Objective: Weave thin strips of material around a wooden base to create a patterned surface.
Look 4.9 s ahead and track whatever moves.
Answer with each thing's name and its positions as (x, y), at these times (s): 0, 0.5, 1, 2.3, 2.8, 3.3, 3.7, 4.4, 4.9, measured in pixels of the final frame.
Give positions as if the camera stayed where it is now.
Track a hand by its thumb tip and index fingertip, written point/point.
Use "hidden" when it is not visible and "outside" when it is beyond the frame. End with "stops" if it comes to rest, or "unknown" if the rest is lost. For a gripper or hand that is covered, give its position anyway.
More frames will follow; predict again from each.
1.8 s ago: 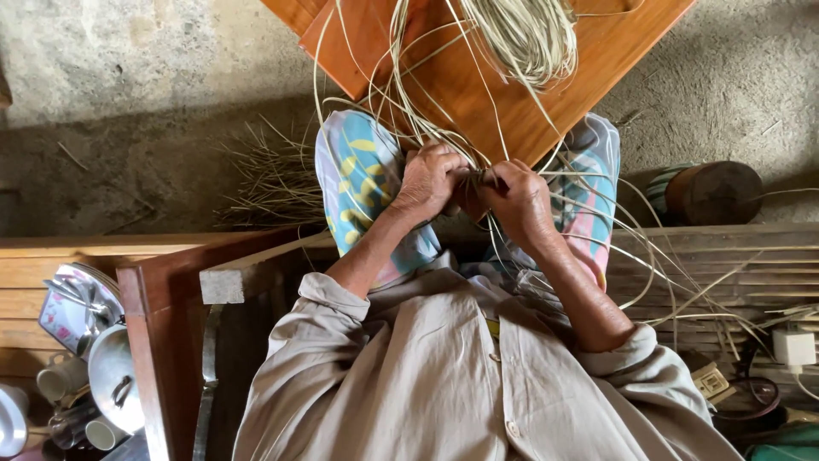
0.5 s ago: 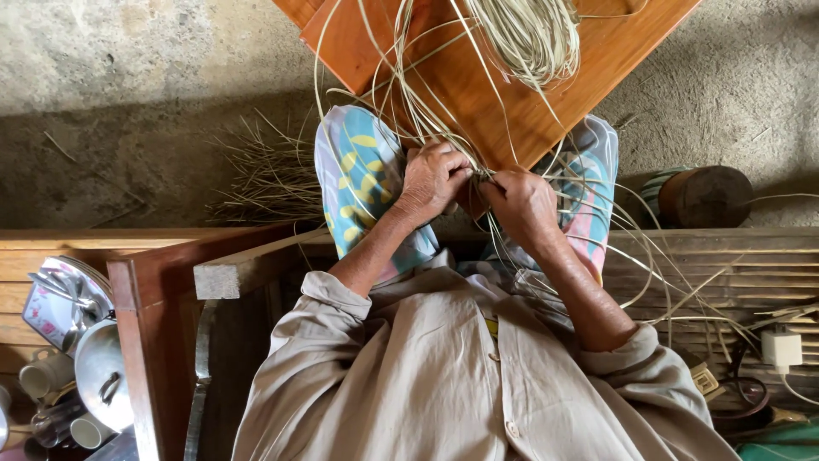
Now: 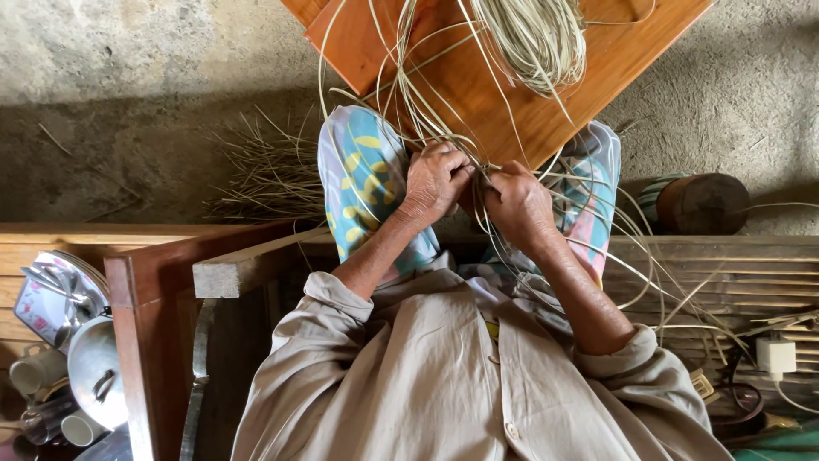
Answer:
left hand: (475, 168)/(467, 168) (476, 169)/(469, 168) (476, 170)/(467, 167) (469, 165)/(463, 166) (468, 169)/(459, 169) (465, 170)/(460, 164) (465, 183)/(461, 180) (477, 178)/(465, 181) (475, 183)/(468, 181)
right hand: (485, 192)/(492, 191) (476, 186)/(489, 197) (489, 178)/(488, 180) (532, 159)/(575, 108) (524, 181)/(546, 195) (484, 167)/(468, 149) (480, 184)/(467, 165) (466, 202)/(477, 201) (484, 206)/(494, 197)

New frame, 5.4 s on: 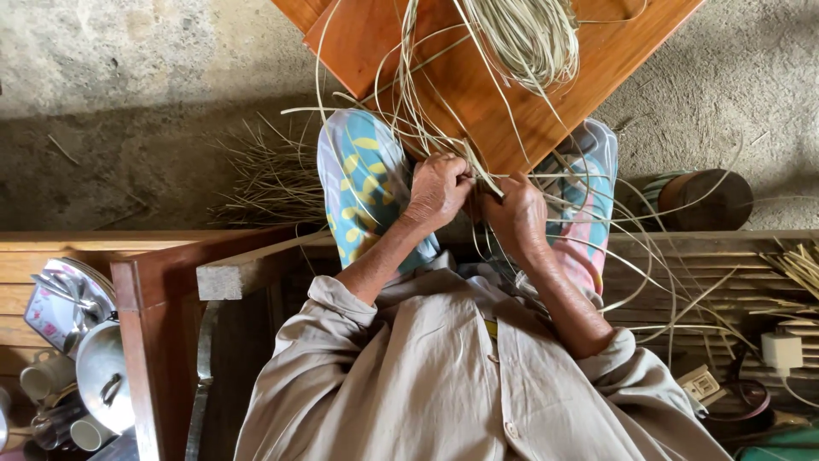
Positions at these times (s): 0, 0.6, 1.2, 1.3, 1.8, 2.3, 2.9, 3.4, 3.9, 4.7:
right hand: (485, 198)/(490, 195) (489, 186)/(487, 191) (480, 171)/(478, 169) (478, 175)/(482, 175) (466, 211)/(478, 213) (487, 198)/(503, 196) (478, 199)/(480, 208) (494, 185)/(489, 177) (488, 184)/(505, 187) (493, 200)/(510, 203)

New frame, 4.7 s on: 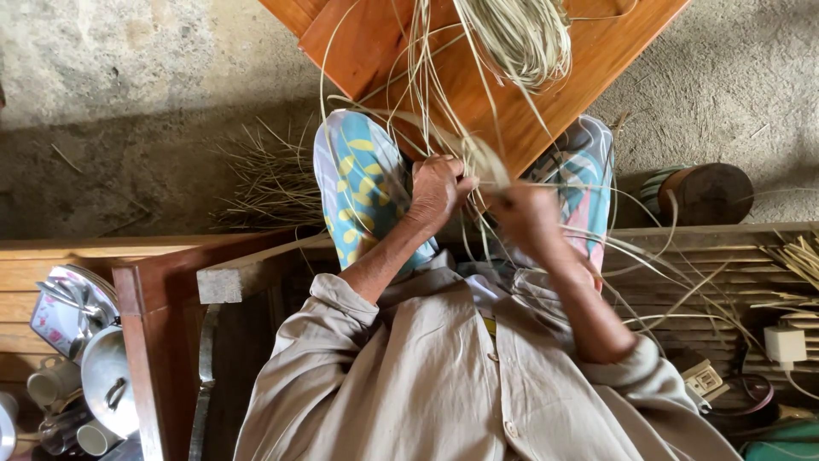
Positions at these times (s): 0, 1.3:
right hand: (490, 199)/(507, 202) (493, 172)/(494, 168)

